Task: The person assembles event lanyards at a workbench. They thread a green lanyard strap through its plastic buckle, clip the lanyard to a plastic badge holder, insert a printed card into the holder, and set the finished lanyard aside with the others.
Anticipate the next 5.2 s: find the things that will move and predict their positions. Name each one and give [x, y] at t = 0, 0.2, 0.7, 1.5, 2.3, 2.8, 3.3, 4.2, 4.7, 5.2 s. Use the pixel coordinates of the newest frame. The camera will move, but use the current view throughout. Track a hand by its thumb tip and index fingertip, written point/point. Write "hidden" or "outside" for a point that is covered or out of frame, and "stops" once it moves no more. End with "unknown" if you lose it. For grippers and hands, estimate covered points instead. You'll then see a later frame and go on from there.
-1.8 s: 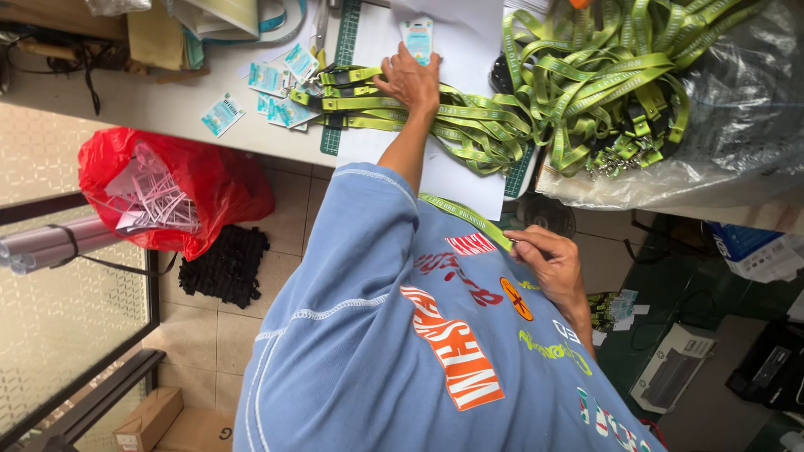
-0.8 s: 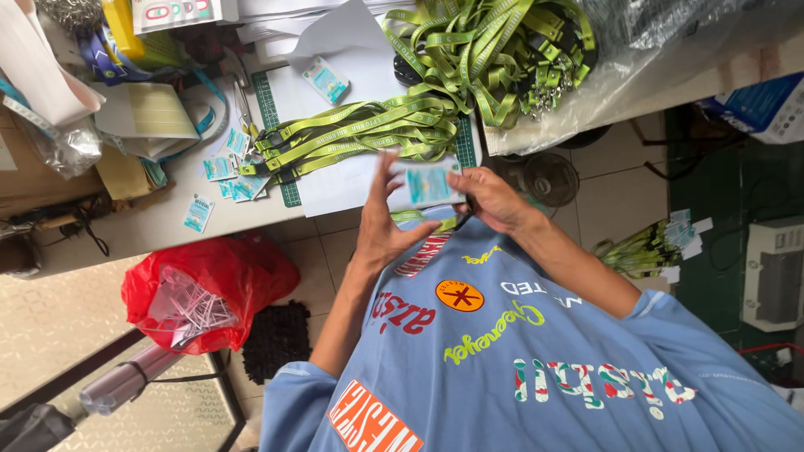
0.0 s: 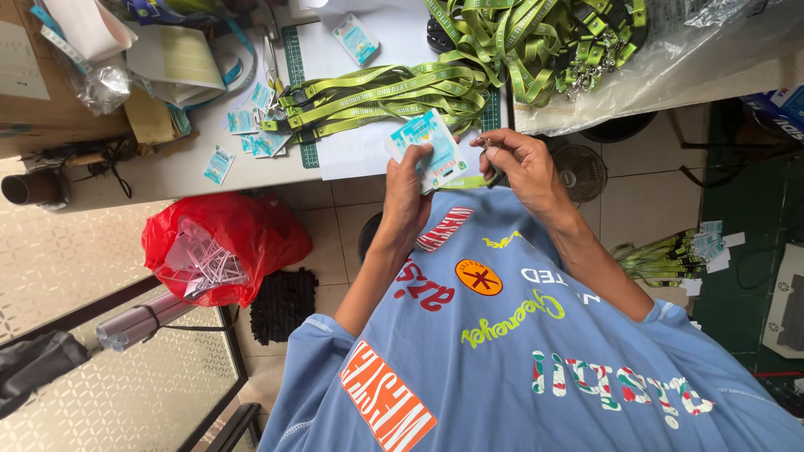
stack of teal and white badge cards: [428, 149] [429, 145] [447, 148] [227, 164] [309, 189] [400, 167] [409, 155] [429, 130] [443, 137] [444, 143]
green lanyard: [467, 182] [467, 175] [480, 168] [390, 157] [383, 114] [383, 114] [383, 114] hidden hidden hidden
green lanyard: hidden hidden hidden hidden hidden [629, 4] [708, 57] [526, 149] [549, 123] [548, 126]
left hand: [426, 146]/[438, 132] [431, 143]/[437, 132] [441, 145]/[445, 139] [219, 152]/[217, 145] [291, 168]/[308, 170] [405, 153]/[415, 161] [416, 142]/[426, 146] [423, 128]/[430, 118] [439, 133]/[446, 133] [438, 141]/[444, 142]
right hand: [490, 152]/[474, 145] [498, 139]/[478, 138] [495, 137]/[490, 134] [492, 162]/[505, 162] [568, 70]/[567, 71] [620, 21]/[639, 4] outside/[796, 103] [483, 133]/[476, 127] [472, 133]/[480, 126] [467, 135]/[477, 131]

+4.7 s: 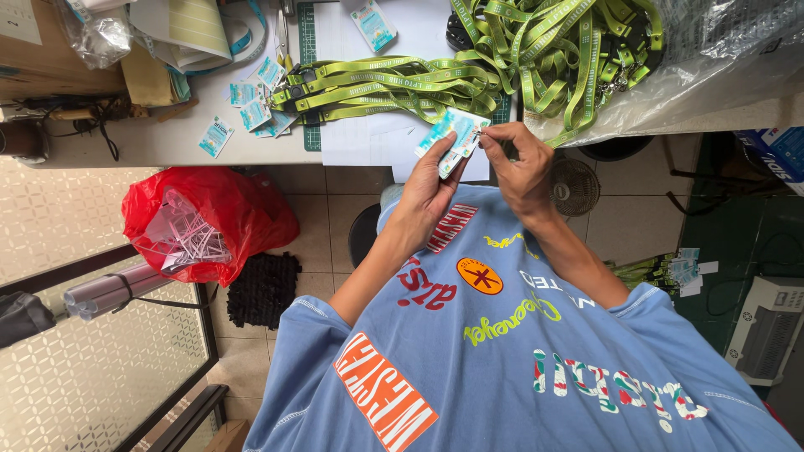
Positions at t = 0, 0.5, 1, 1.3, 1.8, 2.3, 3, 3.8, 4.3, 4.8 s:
stack of teal and white badge cards: [452, 138] [452, 144] [438, 141] [437, 140] [431, 139] [467, 153] [450, 141] [203, 124] [198, 121] [366, 161]
green lanyard: [562, 137] [559, 140] [558, 140] [556, 141] [558, 141] [554, 138] [554, 140] [432, 124] [392, 101] [393, 91]
left hand: [448, 134]/[454, 134] [447, 141]/[451, 143] [438, 137]/[441, 133] [438, 137]/[440, 132] [432, 137]/[430, 127] [470, 157]/[473, 145] [444, 135]/[454, 132] [206, 119]/[211, 109] [188, 96]/[203, 101] [368, 144]/[377, 154]
right hand: [484, 137]/[492, 132] [478, 139]/[488, 137] [471, 142]/[482, 135] [467, 143]/[478, 135] [471, 144]/[476, 142] [493, 124]/[482, 129] [498, 123]/[486, 134] [561, 140]/[575, 134] [492, 95]/[504, 87] [621, 78]/[629, 69]

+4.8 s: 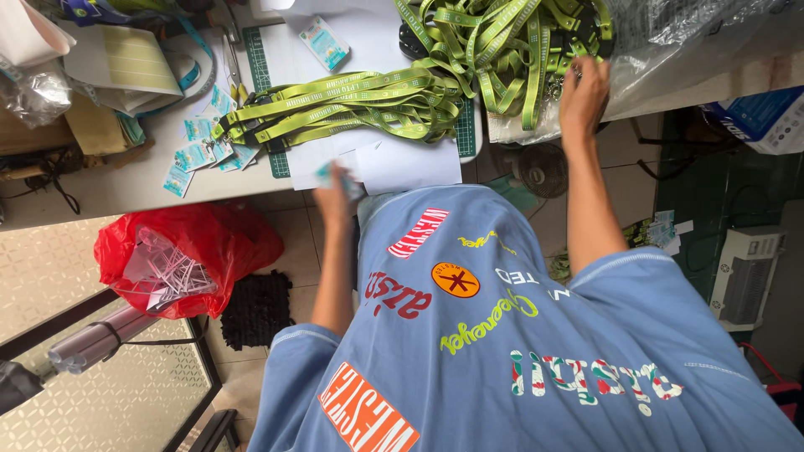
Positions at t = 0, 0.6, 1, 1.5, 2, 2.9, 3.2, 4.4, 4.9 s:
stack of teal and white badge cards: [337, 176] [388, 160] [403, 145] [415, 153] [409, 154] [411, 144] [424, 147] [180, 154] [348, 178]
green lanyard: [582, 53] [568, 4] [581, 64] [481, 171] [455, 162] [456, 181] [458, 171] [342, 91] [342, 90]
left hand: [335, 159]/[346, 167] [394, 147]/[405, 159] [416, 138]/[423, 145] [431, 149]/[439, 143] [434, 155]/[439, 146] [403, 144]/[412, 131] [419, 145]/[424, 140] [150, 142]/[171, 139] [337, 160]/[348, 161]
right hand: [570, 64]/[576, 55] [583, 38]/[603, 18] [640, 158]/[651, 125] [464, 145]/[458, 155] [445, 164]/[455, 182] [462, 131]/[459, 158] [464, 129]/[457, 150] [426, 95]/[438, 82] [571, 49]/[591, 40]

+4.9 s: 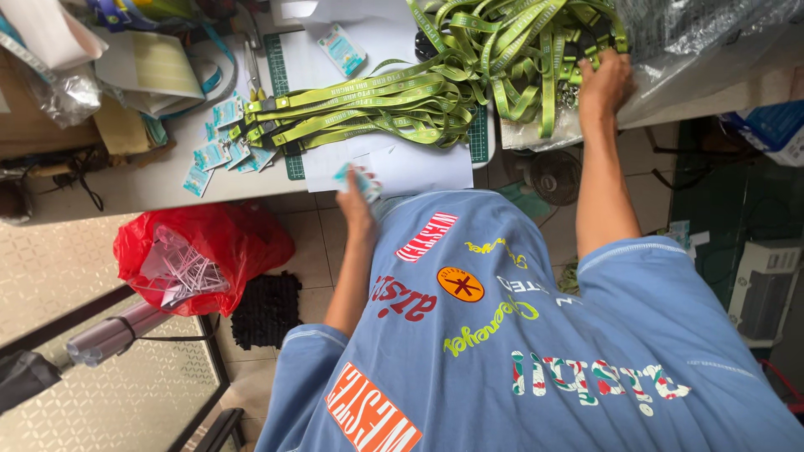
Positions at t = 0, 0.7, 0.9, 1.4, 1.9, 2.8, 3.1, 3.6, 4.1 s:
stack of teal and white badge cards: [358, 182] [383, 162] [390, 160] [381, 165] [400, 154] [425, 158] [427, 168] [436, 173] [433, 152]
green lanyard: hidden hidden [594, 37] [596, 27] [731, 107] [473, 156] [469, 151] [473, 161] [471, 178]
left hand: [348, 165]/[359, 166] [388, 151]/[397, 154] [397, 149]/[406, 151] [386, 156]/[396, 159] [405, 144]/[417, 142] [447, 155]/[446, 152] [444, 155]/[448, 156] [442, 155]/[457, 162] [433, 148]/[438, 130]
right hand: [580, 60]/[600, 52] [701, 34]/[681, 35] [576, 51]/[588, 17] [682, 42]/[679, 17] [767, 185]/[758, 174] [460, 151]/[462, 170] [453, 153]/[471, 148] [464, 145]/[482, 150] [491, 129]/[482, 157]

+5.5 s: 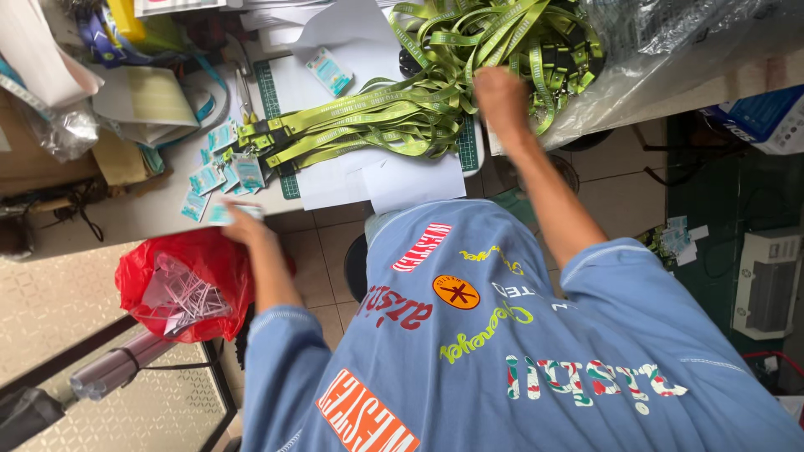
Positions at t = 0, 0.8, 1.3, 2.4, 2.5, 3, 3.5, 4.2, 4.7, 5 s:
stack of teal and white badge cards: [234, 213] [402, 172] [413, 169] [427, 180] [415, 175] [417, 158] [339, 159] [284, 204] [370, 184] [372, 175]
green lanyard: hidden [595, 33] [689, 115] [451, 165] [455, 170] [457, 184] [421, 165] [359, 123] hidden hidden
green lanyard: hidden hidden hidden hidden hidden hidden hidden hidden [590, 73] [656, 32]
left hand: [216, 190]/[235, 197] [420, 169]/[414, 177] [432, 167]/[430, 181] [441, 177]/[437, 168] [429, 170]/[432, 162] [413, 160]/[418, 153] [337, 160]/[332, 150] [265, 184]/[281, 188] [384, 177]/[386, 189] [386, 165]/[388, 173]
right hand: [477, 76]/[476, 71] [593, 38]/[607, 23] outside/[800, 130] [457, 153]/[453, 176] [458, 149]/[453, 172] [457, 148]/[455, 168] [444, 177]/[452, 172] [529, 68]/[535, 58] [577, 70]/[598, 71] [794, 54]/[778, 51]

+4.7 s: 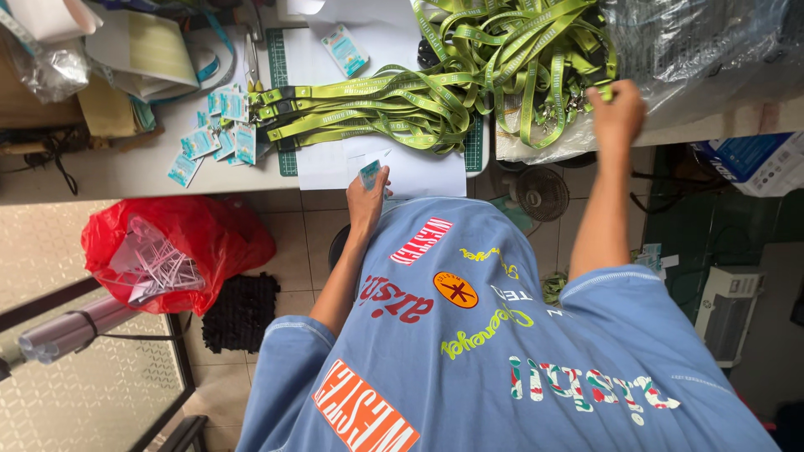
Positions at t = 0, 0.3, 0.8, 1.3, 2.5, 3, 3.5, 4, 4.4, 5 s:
stack of teal and white badge cards: [371, 173] [374, 164] [418, 156] [418, 152] [424, 161] [422, 154] [441, 154] [198, 151] [200, 178] [393, 169]
green lanyard: [601, 93] [672, 62] [521, 196] [468, 171] [475, 160] [472, 179] [477, 167] [377, 151] [382, 90] [364, 96]
left hand: [386, 168]/[386, 180] [389, 156]/[390, 164] [436, 153]/[446, 149] [445, 153]/[451, 149] [445, 149]/[455, 160] [413, 148]/[427, 132] [436, 153]/[440, 150] [190, 131]/[192, 125] [174, 152]/[195, 157] [407, 166]/[406, 171]
right hand: [589, 87]/[609, 91] [801, 100]/[785, 95] [513, 147]/[494, 138] [466, 183]/[450, 141] [452, 154]/[472, 161] [483, 136]/[480, 161] [478, 148]/[478, 161] [452, 158]/[465, 147] [464, 82]/[473, 74] [592, 67]/[610, 55]

